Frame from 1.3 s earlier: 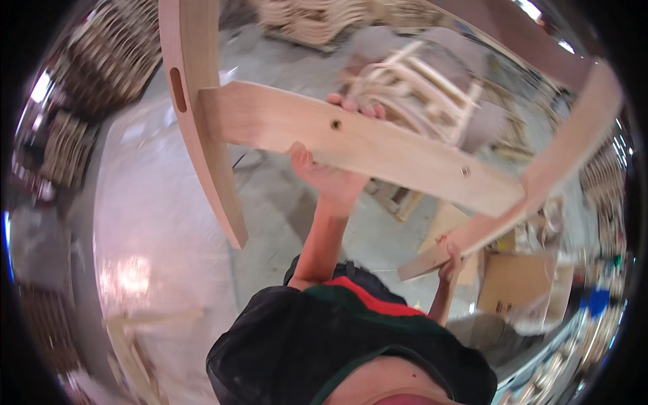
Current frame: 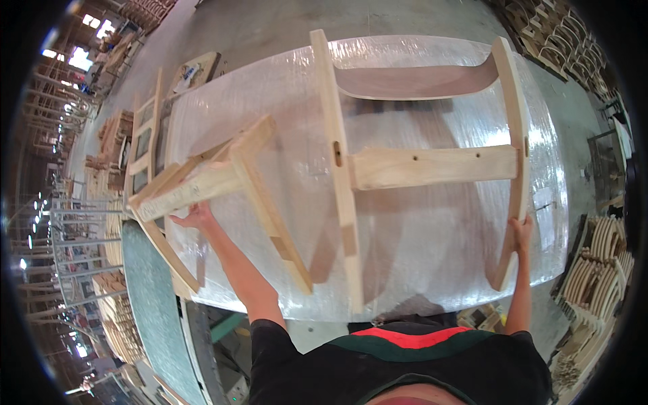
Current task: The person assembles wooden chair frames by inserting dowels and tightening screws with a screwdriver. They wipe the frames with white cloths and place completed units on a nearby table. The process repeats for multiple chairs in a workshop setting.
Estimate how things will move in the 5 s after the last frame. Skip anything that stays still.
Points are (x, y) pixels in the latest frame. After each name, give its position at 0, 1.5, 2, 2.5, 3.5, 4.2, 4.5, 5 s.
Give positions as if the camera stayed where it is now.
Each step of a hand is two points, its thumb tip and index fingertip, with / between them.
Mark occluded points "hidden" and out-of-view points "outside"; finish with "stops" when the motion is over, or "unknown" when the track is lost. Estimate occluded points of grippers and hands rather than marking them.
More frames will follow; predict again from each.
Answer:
wooden chair back frame with curved brown backrest: (433, 167) (471, 156) stops
wooden chair seat and front leg frame with handwriting: (192, 189) (521, 76) (455, 72) (384, 59) (554, 80) stops
slim metal screwdriver: hidden (243, 254) (243, 254) (322, 249) (521, 216) (594, 173) (590, 164) (586, 168)
small metal bolt: hidden hidden hidden hidden (494, 228) (475, 148) (474, 141) hidden
left hand: (168, 213)/(177, 192) (552, 78)/(543, 65) (312, 109)/(304, 101) (235, 197)/(224, 188) (495, 223)/(495, 213) (478, 147)/(477, 138) (479, 146)/(481, 139) (482, 146)/(473, 140)
right hand: (512, 221)/(514, 213) (544, 120)/(541, 117) (540, 112)/(535, 109) (545, 131)/(545, 121) (511, 218)/(511, 209) (546, 149)/(550, 148) (543, 150)/(543, 144) (541, 152)/(542, 146)

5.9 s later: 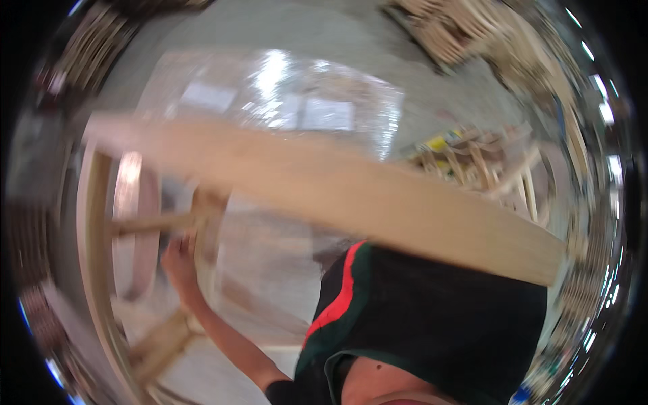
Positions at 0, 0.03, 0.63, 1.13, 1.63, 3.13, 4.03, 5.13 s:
slim metal screwdriver: hidden hidden (168, 199) (167, 209) (164, 215) hidden (187, 164) (214, 335)
small metal bolt: hidden hidden hidden hidden hidden (182, 255) hidden (202, 311)
left hand: (183, 247)/(182, 251) (183, 245)/(182, 250) (185, 239)/(184, 247) (186, 243)/(183, 242) (187, 243)/(182, 240) (188, 249)/(179, 243) (180, 250)/(178, 247) (213, 326)/(205, 325)
right hand: (193, 180)/(191, 170) (193, 180)/(190, 169) (196, 169)/(197, 162) (195, 170)/(198, 161) (195, 172)/(197, 164) (196, 178)/(189, 171) (184, 179)/(184, 170) (209, 327)/(204, 323)

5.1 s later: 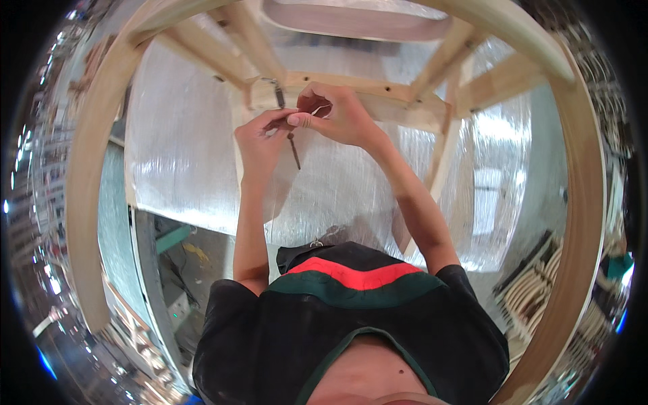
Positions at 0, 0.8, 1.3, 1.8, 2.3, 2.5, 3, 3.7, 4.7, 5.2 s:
wooden chair seat and front leg frame with handwriting: (354, 3) (354, 3) (354, 3) (354, 3) (354, 3) (354, 3) (354, 3) (354, 3) (354, 3) (308, 8)
slim metal screwdriver: (288, 127) (186, 77) (200, 93) (199, 90) (203, 84) (205, 85) (206, 81) (204, 84) (212, 129) (282, 235)
small metal bolt: (319, 110) (298, 81) (295, 79) (291, 78) (295, 81) (295, 81) (295, 82) (295, 83) (267, 130) hidden
left hand: (291, 121)/(292, 110) (189, 75)/(170, 78) (214, 82)/(207, 82) (209, 83)/(194, 77) (210, 81)/(198, 73) (210, 81)/(195, 73) (207, 80)/(206, 76) (215, 80)/(209, 77) (198, 112)/(215, 102) (289, 217)/(288, 214)
right hand: (297, 119)/(299, 111) (310, 81)/(309, 76) (301, 78)/(303, 76) (295, 79)/(310, 77) (294, 74)/(312, 74) (293, 74)/(310, 77) (298, 77)/(311, 75) (302, 82)/(302, 77) (267, 128)/(268, 91) outside

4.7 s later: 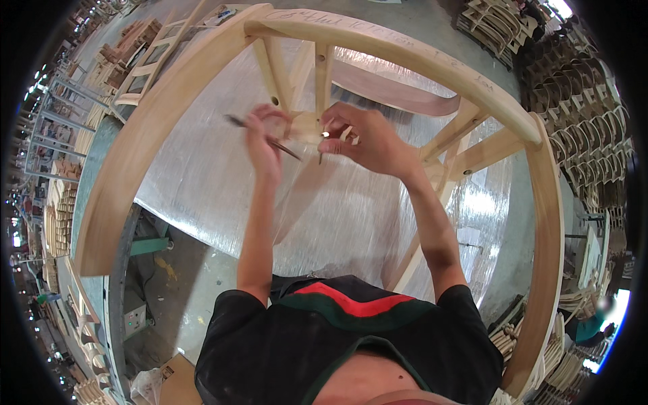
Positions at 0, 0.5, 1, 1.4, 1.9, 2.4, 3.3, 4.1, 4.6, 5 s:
wooden chair back frame with curved brown backrest: (375, 137) (375, 137) (375, 137) (375, 137) (375, 137) (302, 322) outside outside outside outside
wooden chair seat and front leg frame with handwriting: (405, 51) (367, 72) (173, 39) (182, 72) (195, 100) (195, 100) hidden hidden hidden hidden
slim metal screwdriver: (263, 137) (285, 257) (177, 175) (178, 178) (170, 170) hidden hidden hidden hidden hidden
left hand: (258, 117)/(273, 115) (296, 241)/(294, 238) (181, 169)/(177, 166) (183, 171)/(177, 169) (187, 158)/(184, 152) (262, 178)/(273, 162) outside outside outside outside
right hand: (324, 147)/(330, 120) (421, 72)/(398, 60) (173, 37)/(172, 28) (175, 78)/(189, 61) (279, 188)/(297, 196) (225, 329)/(239, 317) outside outside outside outside

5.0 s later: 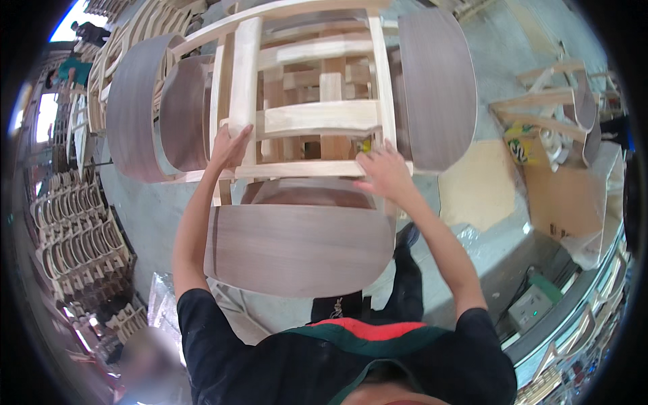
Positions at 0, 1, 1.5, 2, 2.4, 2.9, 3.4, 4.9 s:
wooden chair back frame with curved brown backrest: (243, 91) (244, 81) (339, 125) (506, 39) stops
larger white foam cloth: hidden hidden hidden hidden hidden (610, 209) (607, 215) (601, 197)
left hand: (250, 128)/(237, 131) (251, 141)/(239, 134) (367, 125)/(360, 93) (612, 217)/(617, 211) (611, 209)/(610, 201) (608, 214)/(613, 203) (606, 219)/(605, 213) (601, 203)/(597, 198)
right hand: (360, 179)/(367, 160) (362, 180)/(371, 166) (460, 216)/(464, 205) (581, 260)/(580, 261) (596, 230)/(597, 228) (605, 218)/(605, 217) (606, 217)/(601, 218) (585, 210)/(583, 215)

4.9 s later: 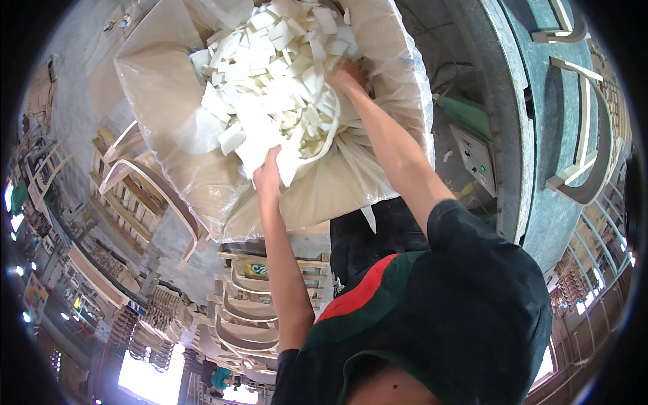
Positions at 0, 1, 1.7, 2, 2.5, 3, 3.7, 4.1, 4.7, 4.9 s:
larger white foam cloth: (265, 154) (265, 275) (269, 362) (279, 370) (225, 339) (224, 342) (259, 363) (277, 362) (278, 338) (278, 342)
smaller white foam cloth: hidden (325, 59) (245, 339) (259, 349) (211, 325) (221, 318) (230, 338) stops
left hand: (278, 148)/(274, 143) (279, 253)/(278, 255) (258, 357)/(254, 352) (266, 365)/(268, 361) (226, 337)/(222, 338) (224, 340)/(221, 339) (255, 360)/(254, 356) (290, 364)/(288, 361) (283, 345)/(290, 344) (285, 346)/(291, 344)
right hand: (326, 73)/(340, 61) (324, 56)/(334, 58) (250, 359)/(247, 354) (259, 365)/(256, 360) (210, 334)/(208, 329) (222, 328)/(221, 326) (253, 361)/(252, 359) (277, 360)/(277, 357) (281, 338)/(280, 334) (280, 341)/(281, 338)

